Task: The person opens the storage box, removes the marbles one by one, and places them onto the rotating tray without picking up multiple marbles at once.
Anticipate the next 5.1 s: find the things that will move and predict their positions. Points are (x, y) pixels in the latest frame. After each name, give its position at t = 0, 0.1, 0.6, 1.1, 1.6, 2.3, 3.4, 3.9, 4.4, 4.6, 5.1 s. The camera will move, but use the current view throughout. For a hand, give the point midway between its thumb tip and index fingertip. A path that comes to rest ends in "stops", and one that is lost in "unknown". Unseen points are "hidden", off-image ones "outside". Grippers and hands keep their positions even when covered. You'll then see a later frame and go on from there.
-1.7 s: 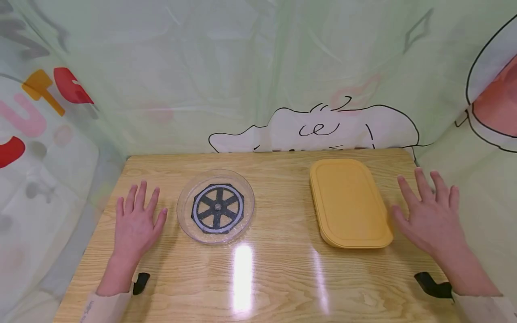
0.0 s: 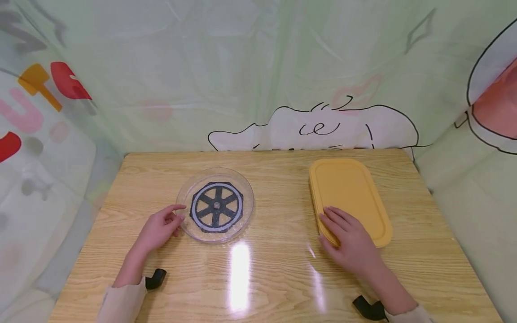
yellow storage box: (347, 207) (348, 208) (338, 206) (327, 205) (313, 204) (308, 204) stops
yellow box lid: (350, 202) (349, 202) (339, 200) (328, 200) (315, 199) (309, 198) (310, 196) (314, 194) (327, 181) (347, 179) (378, 177)
right hand: (330, 225) (328, 227) (320, 225) (311, 226) (297, 226) (290, 224) (291, 223) (299, 219) (347, 201) (381, 190) (440, 185)

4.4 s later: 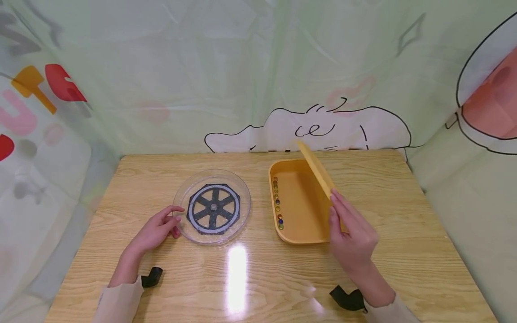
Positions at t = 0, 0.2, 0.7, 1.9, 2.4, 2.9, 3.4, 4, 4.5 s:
yellow box lid: (322, 182) (342, 180) (372, 178) (382, 198) (377, 202) stops
right hand: (342, 201) (375, 190) (432, 184) (435, 214) (431, 215) (412, 199) (360, 182) (316, 174) (295, 173)

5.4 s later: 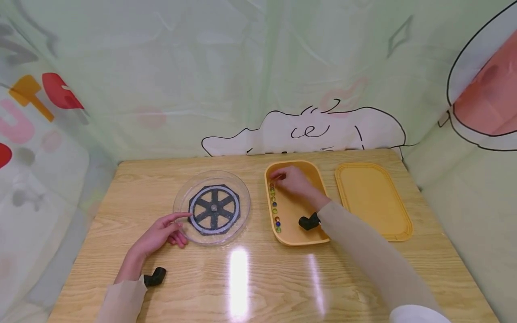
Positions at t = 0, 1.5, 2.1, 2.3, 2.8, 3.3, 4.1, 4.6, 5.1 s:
glass marble: (272, 181) (273, 182) (273, 175) (268, 175) (252, 179) (235, 188) (214, 196) (200, 212) (185, 229)
right hand: (284, 181) (284, 179) (285, 175) (279, 175) (264, 178) (246, 186) (226, 192) (224, 193) (241, 179)

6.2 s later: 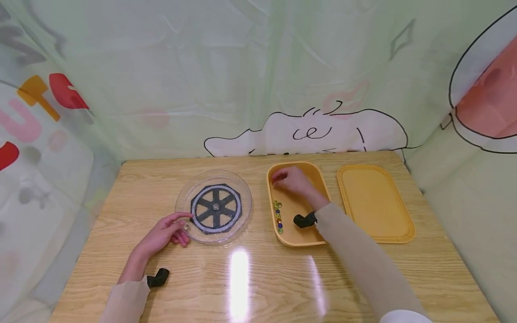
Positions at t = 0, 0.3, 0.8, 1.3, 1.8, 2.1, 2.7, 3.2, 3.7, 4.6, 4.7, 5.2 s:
reddish glass marble: (274, 185) (274, 187) (274, 187) (275, 182) (277, 179) (272, 176) (253, 181) (234, 189) (228, 193) (192, 234) stops
right hand: (284, 182) (283, 185) (284, 186) (286, 183) (286, 176) (282, 174) (263, 181) (244, 187) (238, 192) (261, 176) (266, 174) (284, 173)

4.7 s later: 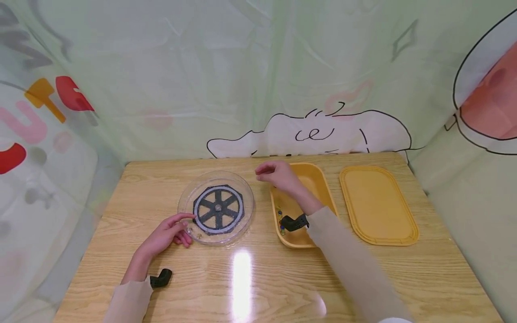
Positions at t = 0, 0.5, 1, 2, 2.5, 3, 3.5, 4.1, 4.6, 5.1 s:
yellow glass marble: (276, 183) (276, 183) (276, 183) (277, 187) (279, 186) (276, 179) (264, 183) (241, 195) (230, 203) (198, 237)
right hand: (268, 175) (286, 174) (288, 181) (287, 189) (289, 188) (288, 180) (276, 183) (253, 196) (242, 205) (245, 203)

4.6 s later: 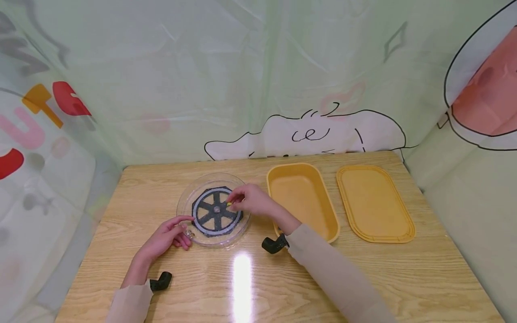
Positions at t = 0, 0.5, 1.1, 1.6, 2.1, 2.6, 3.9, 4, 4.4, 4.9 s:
yellow glass marble: (229, 205) (197, 238) stops
yellow-green glass marble: (277, 209) (277, 209) (277, 209) (277, 209) (277, 209) (277, 208) (277, 202) (278, 201) (277, 199) (269, 196)
right hand: (241, 206) (243, 204) (272, 186) (286, 193) (290, 207) (290, 211) (289, 204) (288, 203) (287, 202) (278, 198)

